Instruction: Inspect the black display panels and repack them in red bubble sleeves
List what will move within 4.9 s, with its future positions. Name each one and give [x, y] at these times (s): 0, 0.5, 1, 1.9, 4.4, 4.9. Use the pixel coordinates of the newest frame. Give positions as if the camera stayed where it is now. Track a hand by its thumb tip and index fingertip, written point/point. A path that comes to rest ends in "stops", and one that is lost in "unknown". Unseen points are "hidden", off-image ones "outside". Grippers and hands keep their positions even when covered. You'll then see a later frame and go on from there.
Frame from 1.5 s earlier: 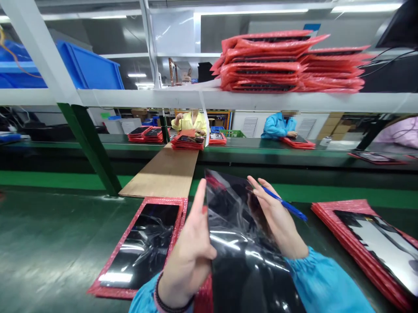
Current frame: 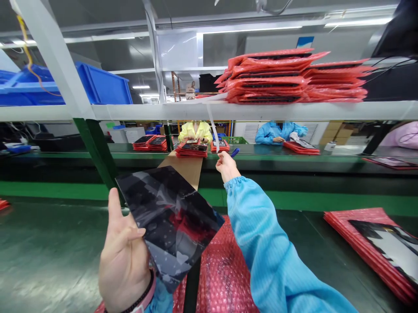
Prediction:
black display panel with clear film: [170, 222] [194, 222] [189, 215] [218, 238] hidden [281, 49]
red bubble sleeve: [223, 274] [223, 274] [223, 274] [223, 274] hidden [280, 55]
blue pen: [234, 153] [236, 240] [226, 248] [268, 259] hidden hidden
left hand: [149, 218]/[116, 186] [167, 235]/[152, 186] [147, 241]/[156, 190] [175, 225]/[173, 189] unknown
right hand: [222, 147]/[222, 150] [184, 239]/[202, 226] [181, 251]/[209, 243] [230, 253]/[242, 227] unknown

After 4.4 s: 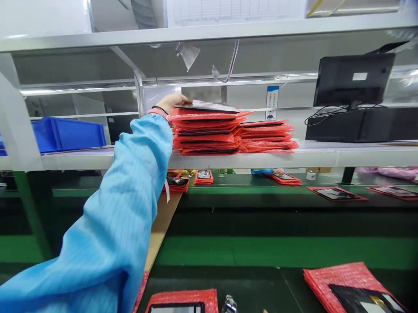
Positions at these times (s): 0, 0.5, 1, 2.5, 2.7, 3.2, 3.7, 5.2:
black display panel with clear film: [176, 309] [176, 309] [176, 309] outside outside [177, 299] [167, 286] [181, 271]

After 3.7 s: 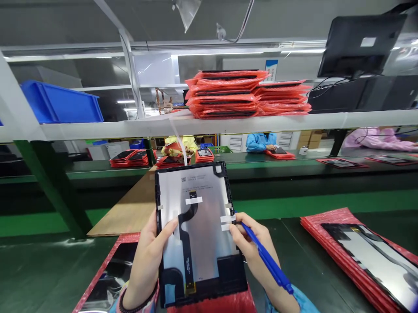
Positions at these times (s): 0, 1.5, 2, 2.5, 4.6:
black display panel with clear film: [197, 231] [211, 218] [225, 220] [193, 216] [178, 258]
blue pen: [266, 257] hidden hidden [257, 272] [264, 287]
left hand: [177, 216]/[171, 200] [220, 281]/[229, 283] [172, 212]/[172, 220] [124, 222]/[138, 216] unknown

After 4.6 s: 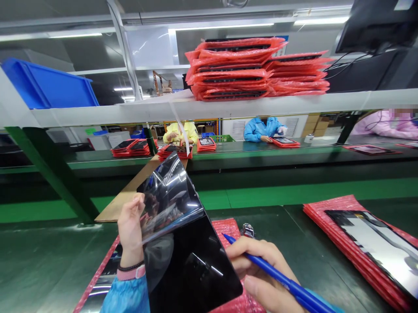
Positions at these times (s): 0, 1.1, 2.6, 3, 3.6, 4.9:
black display panel with clear film: [183, 243] [191, 241] [229, 242] [233, 244] [231, 246] [226, 260]
blue pen: [278, 276] [245, 262] [310, 242] [282, 220] [275, 215] [281, 210]
right hand: [246, 279]/[229, 258] [209, 284]/[237, 214] [272, 226]/[294, 233] [250, 203]/[260, 198] [246, 203]/[254, 196] [252, 205]/[259, 194]

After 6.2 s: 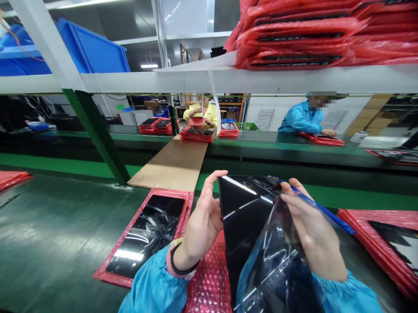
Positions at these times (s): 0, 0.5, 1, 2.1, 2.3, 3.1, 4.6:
black display panel with clear film: [265, 245] [261, 260] outside [214, 307] [156, 246] [159, 243] [159, 243]
red bubble sleeve: [212, 278] [212, 278] [212, 278] [211, 311] [156, 255] [158, 248] [158, 248]
blue pen: [321, 209] [314, 216] [264, 225] [299, 232] [316, 257] [295, 305] [350, 307]
left hand: [210, 185]/[224, 172] [208, 186]/[214, 172] [204, 249]/[196, 247] [190, 227]/[189, 211] [152, 214]/[157, 196] [195, 246]/[195, 237] [224, 263]/[226, 231]
right hand: [281, 194]/[290, 181] [278, 196]/[285, 189] [248, 218]/[250, 214] [284, 217]/[284, 215] [294, 225]/[288, 224] [257, 283]/[276, 306] [305, 263]/[281, 267]

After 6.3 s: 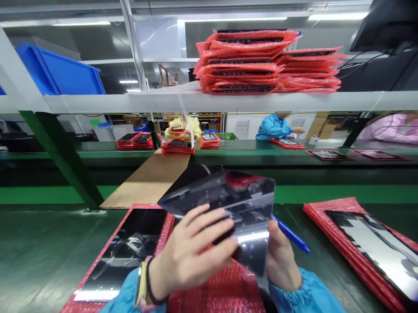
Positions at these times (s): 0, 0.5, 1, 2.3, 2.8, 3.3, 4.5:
black display panel with clear film: [225, 213] [237, 213] [224, 211] [193, 208] [183, 224] [192, 233] [201, 242]
blue pen: [291, 236] [309, 255] [297, 249] [286, 276] [289, 274] [292, 273] [260, 265]
left hand: [222, 251]/[238, 244] [180, 211]/[182, 219] [165, 196]/[167, 197] [135, 198]/[138, 199] [136, 195]/[133, 202] unknown
right hand: [268, 217]/[238, 204] [287, 241]/[260, 222] [268, 222]/[244, 206] [237, 244]/[228, 218] unknown

